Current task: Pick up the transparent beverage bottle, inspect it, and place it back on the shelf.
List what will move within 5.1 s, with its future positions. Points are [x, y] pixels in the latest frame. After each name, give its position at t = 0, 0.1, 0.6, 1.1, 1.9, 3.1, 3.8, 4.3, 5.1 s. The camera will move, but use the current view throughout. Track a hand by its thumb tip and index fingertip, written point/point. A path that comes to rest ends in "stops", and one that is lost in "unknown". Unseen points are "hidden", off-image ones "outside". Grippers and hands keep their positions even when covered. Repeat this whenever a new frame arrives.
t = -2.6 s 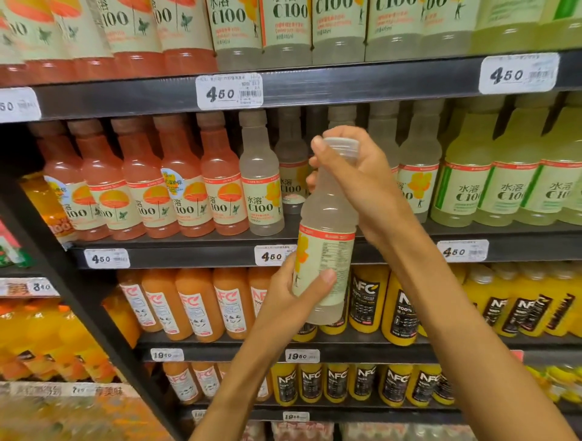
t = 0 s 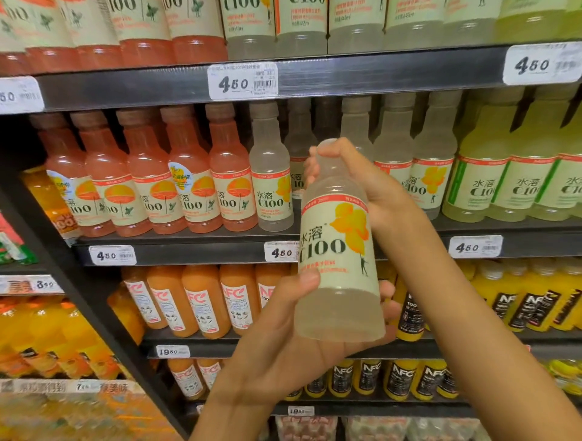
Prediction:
clear C100 lemon drink bottle: [336, 246] [333, 237] [327, 218] [329, 225] [330, 223] [328, 219] [337, 217] [328, 213] [319, 182]
left hand: [344, 280]/[382, 268] [339, 276]/[371, 265] [354, 289]/[319, 231] [343, 267]/[316, 208] [339, 265]/[322, 225] [313, 239]/[326, 228] [331, 247]/[345, 243] [324, 245]/[350, 233] [329, 231]/[321, 206]
right hand: [308, 150]/[309, 155] [309, 138]/[314, 135] [368, 106]/[308, 145] [348, 179]/[321, 174] [346, 114]/[329, 128] [314, 121]/[322, 116] [325, 125]/[316, 145] [316, 152]/[305, 166] [318, 114]/[324, 122]

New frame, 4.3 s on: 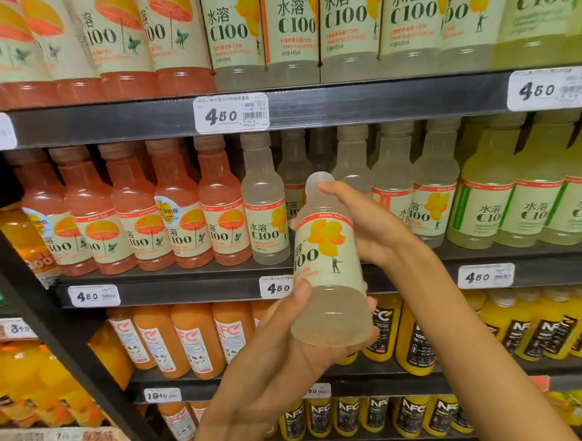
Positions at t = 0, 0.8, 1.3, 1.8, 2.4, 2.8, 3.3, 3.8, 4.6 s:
clear C100 lemon drink bottle: [327, 256] [315, 216] [306, 209] [308, 198] stops
clear C100 lemon drink bottle: [352, 173] [352, 173] [352, 173] [352, 173] [359, 186] [376, 202] [411, 276] [379, 338] [356, 329]
left hand: [325, 303]/[353, 276] [329, 266]/[319, 239] [322, 256]/[286, 223] [317, 257]/[285, 222] [323, 258]/[291, 218] [358, 268]/[316, 216] [381, 327]/[369, 276] [337, 301]/[355, 284] [313, 278]/[392, 304]
right hand: [312, 183]/[301, 197] [312, 144]/[319, 151] [299, 163]/[307, 156] [300, 195]/[319, 161] [341, 161]/[352, 164] [344, 161]/[364, 139] [368, 141]/[349, 134] [339, 148]/[320, 161] [336, 169]/[314, 182]

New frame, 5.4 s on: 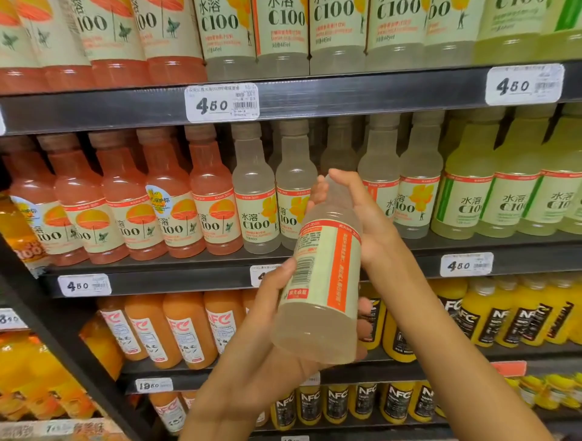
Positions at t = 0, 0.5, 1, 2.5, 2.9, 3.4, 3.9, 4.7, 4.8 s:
clear C100 lemon drink bottle: [325, 268] [320, 257] [335, 254] [326, 249] [320, 236] [325, 238] [326, 251] [319, 246] [322, 249]
right hand: [323, 171]/[317, 179] [326, 169]/[309, 186] [333, 153]/[326, 169] [319, 155]/[301, 149] [320, 160]/[308, 149] [332, 139]/[296, 155] [326, 140]/[301, 148] [316, 146]/[308, 143] [319, 148]/[300, 149]

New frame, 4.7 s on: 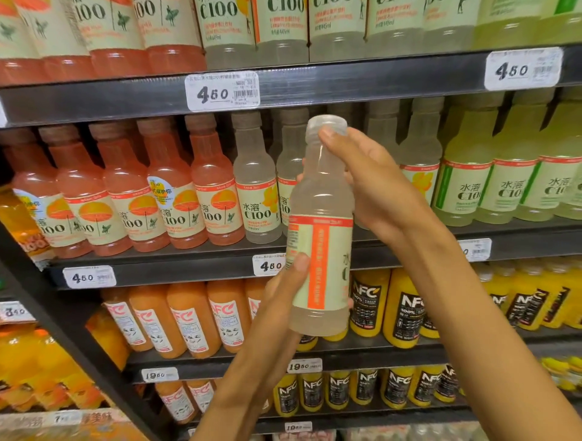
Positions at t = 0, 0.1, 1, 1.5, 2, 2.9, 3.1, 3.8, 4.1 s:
clear C100 lemon drink bottle: [321, 232] [324, 234] [316, 241] [344, 255] [335, 250] [335, 233] [336, 229] [338, 239] [322, 238]
left hand: [312, 258]/[335, 250] [305, 252]/[352, 253] [334, 296]/[302, 232] [358, 334]/[349, 275] [318, 269]/[347, 263] [306, 257]/[360, 255] [305, 258]/[326, 240] [300, 261]/[326, 249] [300, 262]/[335, 252]
right hand: [317, 132]/[308, 131] [320, 135]/[301, 137] [307, 215]/[298, 172] [329, 142]/[330, 136] [334, 141]/[309, 137] [348, 128]/[310, 130] [347, 133]/[332, 116] [355, 111]/[320, 131] [335, 110]/[301, 135]

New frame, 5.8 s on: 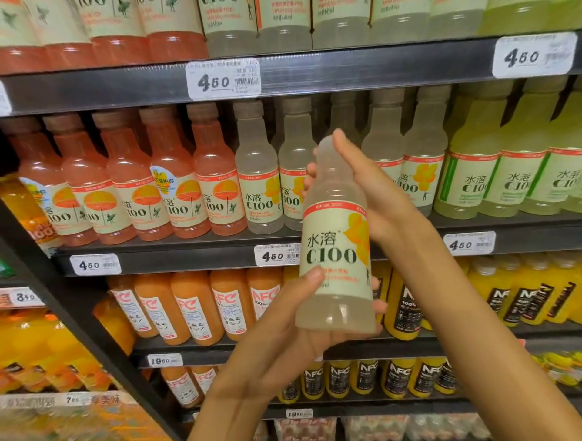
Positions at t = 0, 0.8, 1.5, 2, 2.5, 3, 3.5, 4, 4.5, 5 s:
clear C100 lemon drink bottle: [335, 234] [305, 245] [326, 236] [322, 239] [321, 237] [324, 240] [322, 241] [332, 241] [330, 248] [331, 251]
left hand: [343, 278]/[371, 268] [316, 288]/[302, 243] [338, 302]/[326, 255] [307, 257]/[346, 258] [300, 246]/[333, 242] [293, 239]/[333, 249] [298, 236]/[368, 264] [358, 297]/[334, 248] [356, 306]/[331, 247] [324, 272]/[346, 266]
right hand: [327, 134]/[306, 151] [307, 238]/[276, 182] [304, 137]/[302, 129] [307, 126]/[293, 130] [317, 128]/[306, 135] [310, 129]/[302, 137] [311, 135]/[295, 142] [309, 149]/[296, 129] [306, 219]/[292, 186] [324, 151]/[310, 161]

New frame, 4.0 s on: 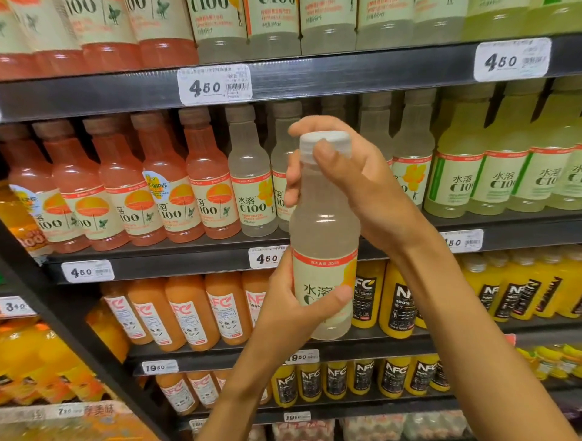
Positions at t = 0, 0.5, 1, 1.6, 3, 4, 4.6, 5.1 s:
clear C100 lemon drink bottle: [325, 241] [323, 248] [324, 251] [327, 235] [345, 236] [340, 200] [335, 174] [337, 170]
left hand: [351, 296]/[327, 248] [349, 304]/[324, 247] [317, 271]/[339, 265] [312, 263]/[326, 251] [360, 294]/[353, 259] [347, 229]/[345, 217] [347, 230]/[311, 188] [343, 227]/[315, 198]
right hand: [299, 152]/[286, 133] [298, 220]/[284, 188] [315, 153]/[302, 164] [316, 142]/[315, 142] [347, 135]/[310, 141] [336, 140]/[345, 110] [325, 137]/[346, 116] [334, 164]/[354, 146]

